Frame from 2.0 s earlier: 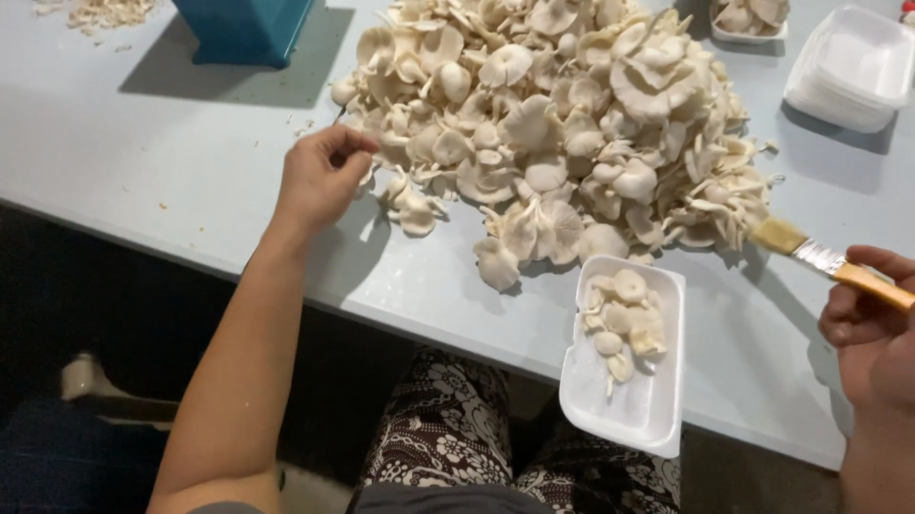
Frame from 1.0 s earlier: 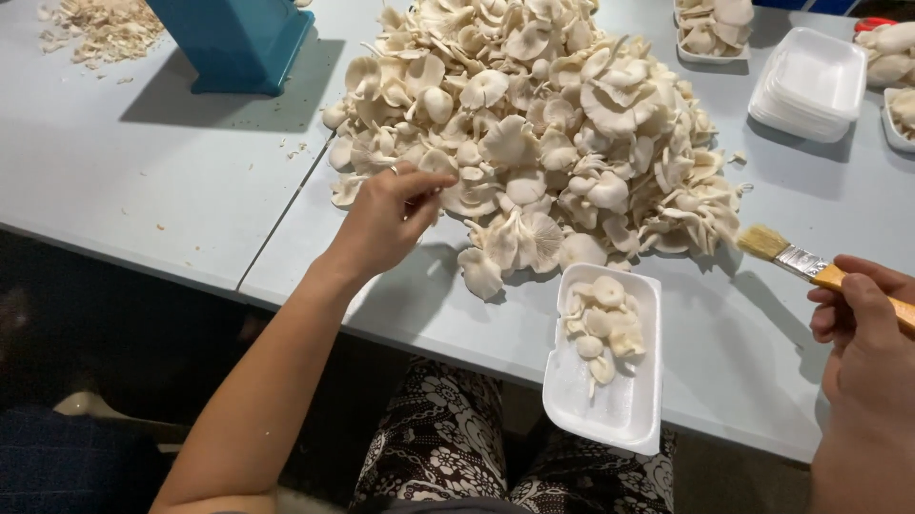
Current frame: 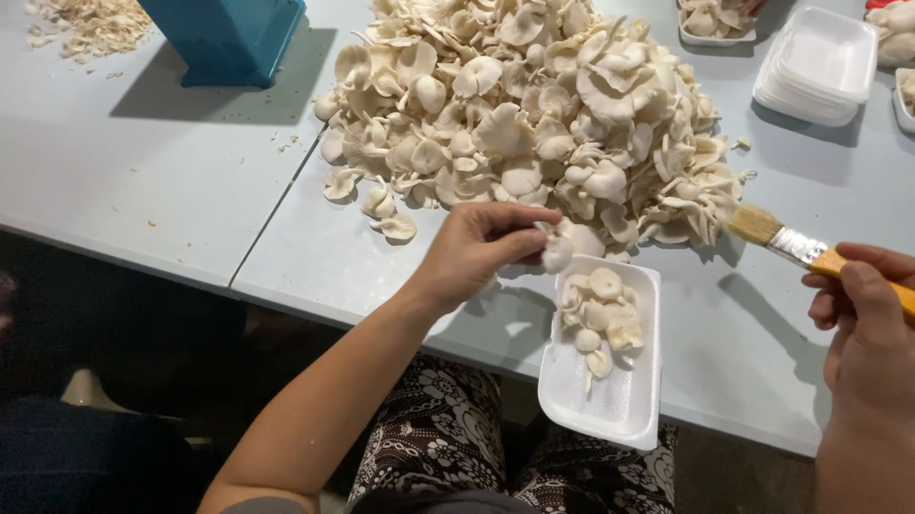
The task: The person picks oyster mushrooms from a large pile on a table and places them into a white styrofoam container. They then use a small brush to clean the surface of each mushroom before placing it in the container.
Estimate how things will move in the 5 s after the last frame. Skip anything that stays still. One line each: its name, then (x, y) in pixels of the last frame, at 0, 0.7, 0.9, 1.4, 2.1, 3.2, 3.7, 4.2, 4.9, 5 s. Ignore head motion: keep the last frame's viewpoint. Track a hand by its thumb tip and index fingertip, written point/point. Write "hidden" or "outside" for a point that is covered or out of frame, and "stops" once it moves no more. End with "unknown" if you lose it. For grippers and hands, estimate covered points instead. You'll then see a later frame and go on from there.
yellow-handled brush: (826, 261) (782, 227) (794, 220) (787, 216) (780, 246) (722, 311) (696, 326) (635, 342) (694, 314) (696, 301)
small oyster mushroom sprig: (558, 248) (620, 194) (619, 194) (618, 194) (611, 196) (546, 246) (522, 253) (504, 250) (504, 262) (508, 267)
left hand: (545, 239)/(559, 222) (616, 181)/(631, 169) (612, 179)/(628, 168) (611, 179)/(627, 169) (598, 186)/(612, 178) (533, 239)/(547, 221) (508, 246)/(521, 227) (489, 243)/(502, 224) (488, 252)/(502, 239) (492, 257)/(506, 244)
right hand: (855, 264)/(843, 249) (764, 211)/(757, 201) (788, 203)/(785, 196) (769, 195)/(760, 190) (771, 231)/(761, 220) (693, 301)/(687, 276) (652, 311)/(638, 291) (578, 332)/(567, 316) (673, 300)/(657, 284) (682, 291)/(670, 264)

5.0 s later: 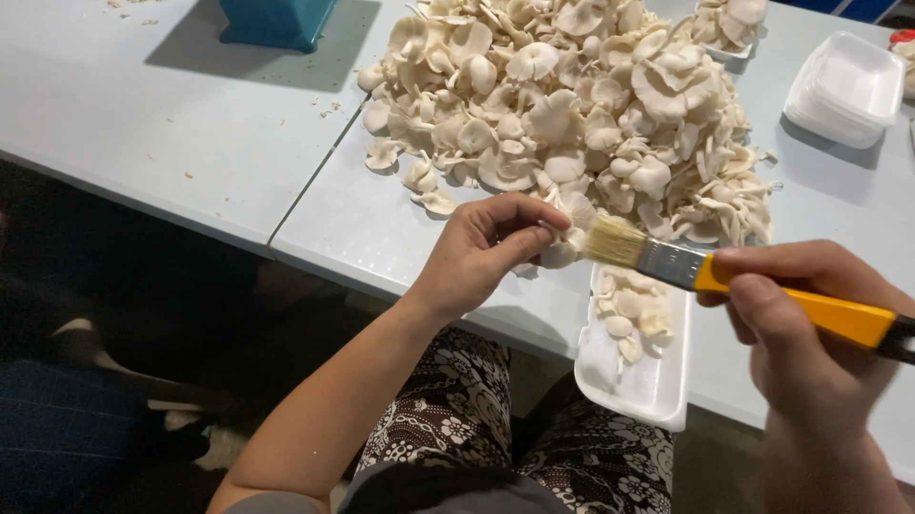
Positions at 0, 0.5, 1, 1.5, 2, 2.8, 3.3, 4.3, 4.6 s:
yellow-handled brush: (758, 288) (747, 294) (761, 287) (729, 296) (710, 313) (801, 329) (736, 348) (687, 363) (682, 367)
small oyster mushroom sprig: (562, 247) (562, 248) (564, 248) (553, 247) (549, 247) (592, 264) (559, 264) (551, 265) (548, 264)
left hand: (552, 235)/(566, 224) (555, 238)/(570, 228) (557, 240)/(572, 231) (548, 238)/(558, 225) (543, 234)/(553, 221) (593, 247)/(602, 234) (548, 247)/(560, 233) (548, 240)/(561, 230) (545, 240)/(557, 228)
right hand: (745, 278)/(732, 253) (717, 275)/(701, 263) (746, 273)/(732, 254) (686, 279)/(676, 259) (669, 293)/(657, 274) (812, 327)/(792, 313) (709, 328)/(696, 311) (640, 341)/(624, 333) (639, 347)/(620, 337)

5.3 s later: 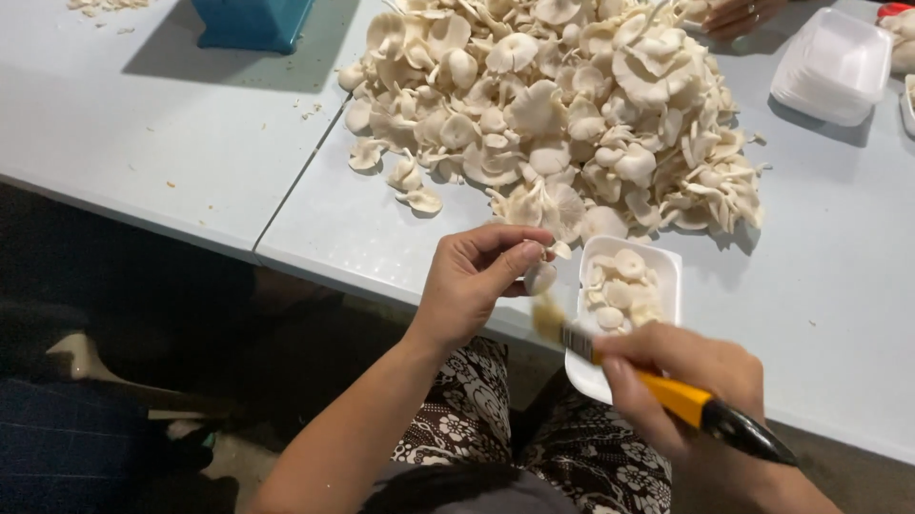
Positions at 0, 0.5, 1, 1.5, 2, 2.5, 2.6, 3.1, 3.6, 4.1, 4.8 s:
yellow-handled brush: (652, 383) (668, 369) (675, 365) (753, 324) (714, 322) (649, 326) (706, 337) (718, 278) (720, 339) (732, 315) (660, 343)
small oyster mushroom sprig: (543, 270) (557, 262) (558, 258) (556, 262) (524, 259) (526, 228) (527, 231) (537, 241) (534, 237) (539, 229) (544, 233)
left hand: (536, 252)/(550, 238) (544, 250)/(558, 241) (551, 243)/(563, 232) (551, 245)/(562, 232) (514, 250)/(524, 229) (507, 230)/(513, 209) (506, 227)/(514, 208) (525, 230)/(532, 210) (520, 227)/(526, 208) (520, 215)/(531, 201) (531, 222)/(542, 206)
right hand: (611, 366)/(594, 361) (639, 355)/(620, 342) (634, 348)/(618, 332) (765, 324)/(745, 297) (682, 299)/(673, 279) (614, 313)/(603, 289) (671, 309)/(659, 298) (676, 265)/(664, 242) (694, 316)/(688, 295) (696, 285)/(685, 274) (617, 318)/(601, 309)

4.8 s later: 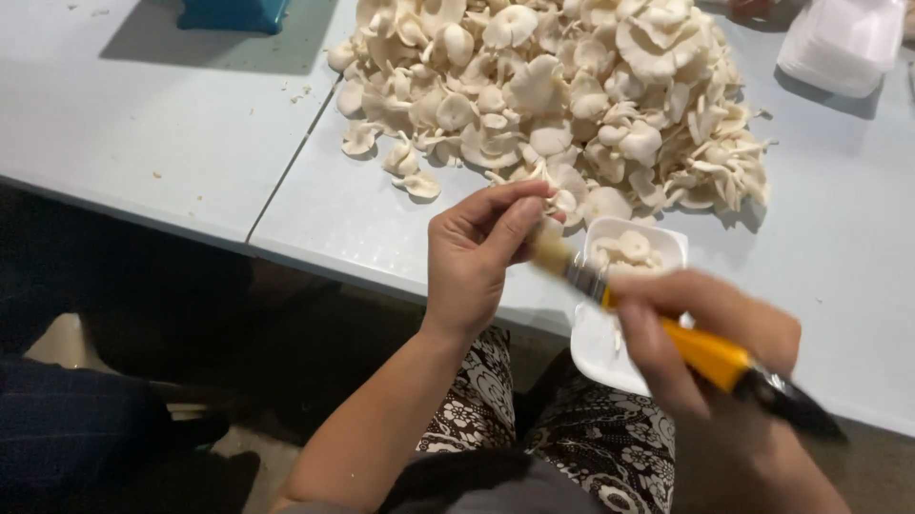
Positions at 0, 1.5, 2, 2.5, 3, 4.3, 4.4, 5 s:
yellow-handled brush: (675, 331) (802, 277) (774, 295) (753, 295) stops
small oyster mushroom sprig: (549, 218) (623, 301) (617, 308) (606, 291) stops
left hand: (536, 207)/(547, 190) (642, 298)/(638, 284) (638, 335)/(605, 317) (553, 233)/(534, 228) (473, 131)/(492, 128) (512, 154)/(494, 149) (489, 118)/(484, 130) (390, 69)/(390, 69)
right hand: (629, 306)/(612, 296) (811, 265)/(797, 262) (770, 279)/(754, 273) (751, 284)/(736, 278) stops

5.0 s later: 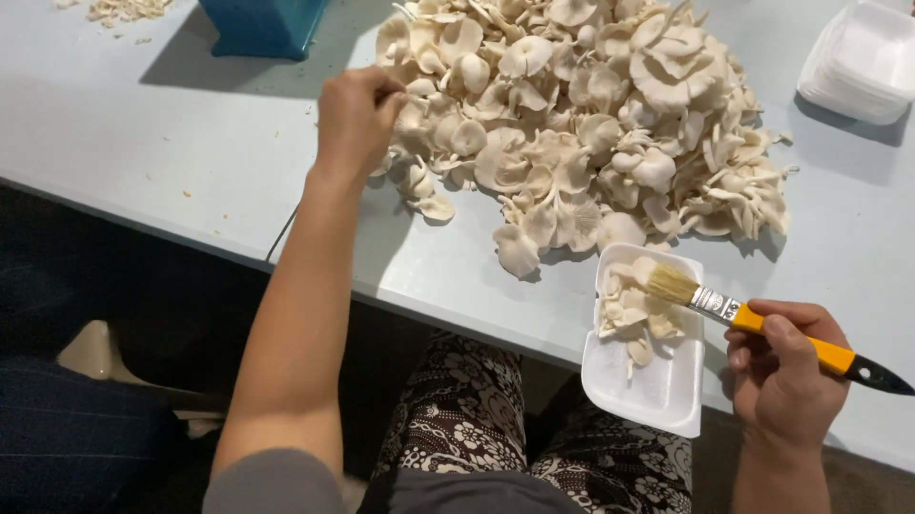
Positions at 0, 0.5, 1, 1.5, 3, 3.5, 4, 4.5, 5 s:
yellow-handled brush: (775, 331) (797, 327) (747, 356) (732, 390) (686, 460) (824, 426) (836, 396) (825, 340) (829, 343)
small oyster mushroom: (407, 109) (534, 232) (576, 278) (555, 283) (566, 322) (575, 326) (637, 344) (630, 348) (630, 348)
left hand: (408, 95)/(408, 95) (527, 254)/(520, 252) (573, 303)/(561, 249) (553, 305)/(536, 246) (557, 328)/(577, 326) (561, 338)/(576, 317) (602, 369)/(624, 352) (517, 191)/(516, 182) (495, 166)/(497, 168)
right hand: (771, 318)/(757, 312) (797, 317)/(783, 310) (711, 342)/(704, 313) (705, 376)/(694, 339) (673, 461)/(660, 436) (853, 426)/(805, 449) (867, 424)/(852, 384) (837, 345)/(828, 337) (834, 344)/(826, 333)

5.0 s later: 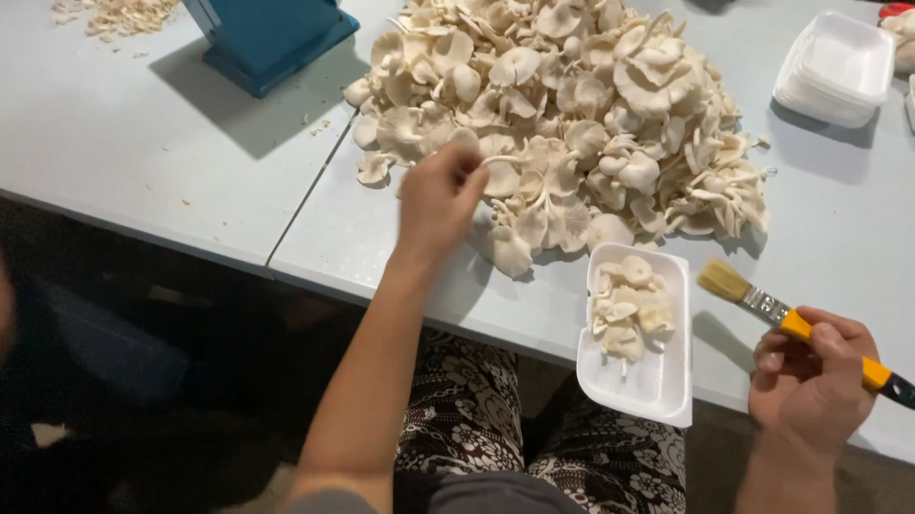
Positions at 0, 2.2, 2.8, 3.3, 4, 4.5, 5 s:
yellow-handled brush: (809, 334) (647, 428) (661, 443) (691, 415) (729, 468) (819, 309) (796, 330)
long-stemmed oyster mushroom: (496, 174) (505, 331) (532, 338) (537, 332) (520, 319) (572, 331) (652, 322)
left hand: (486, 170)/(488, 172) (510, 331)/(520, 320) (522, 334)/(533, 325) (523, 327)/(534, 314) (503, 314)/(515, 304) (579, 332)/(588, 315) (650, 347)/(665, 332)
right hand: (813, 335)/(807, 324) (655, 425)/(668, 432) (682, 438)/(669, 416) (677, 424)/(649, 418) (740, 459)/(719, 481) (844, 312)/(837, 316) (812, 323)/(796, 325)

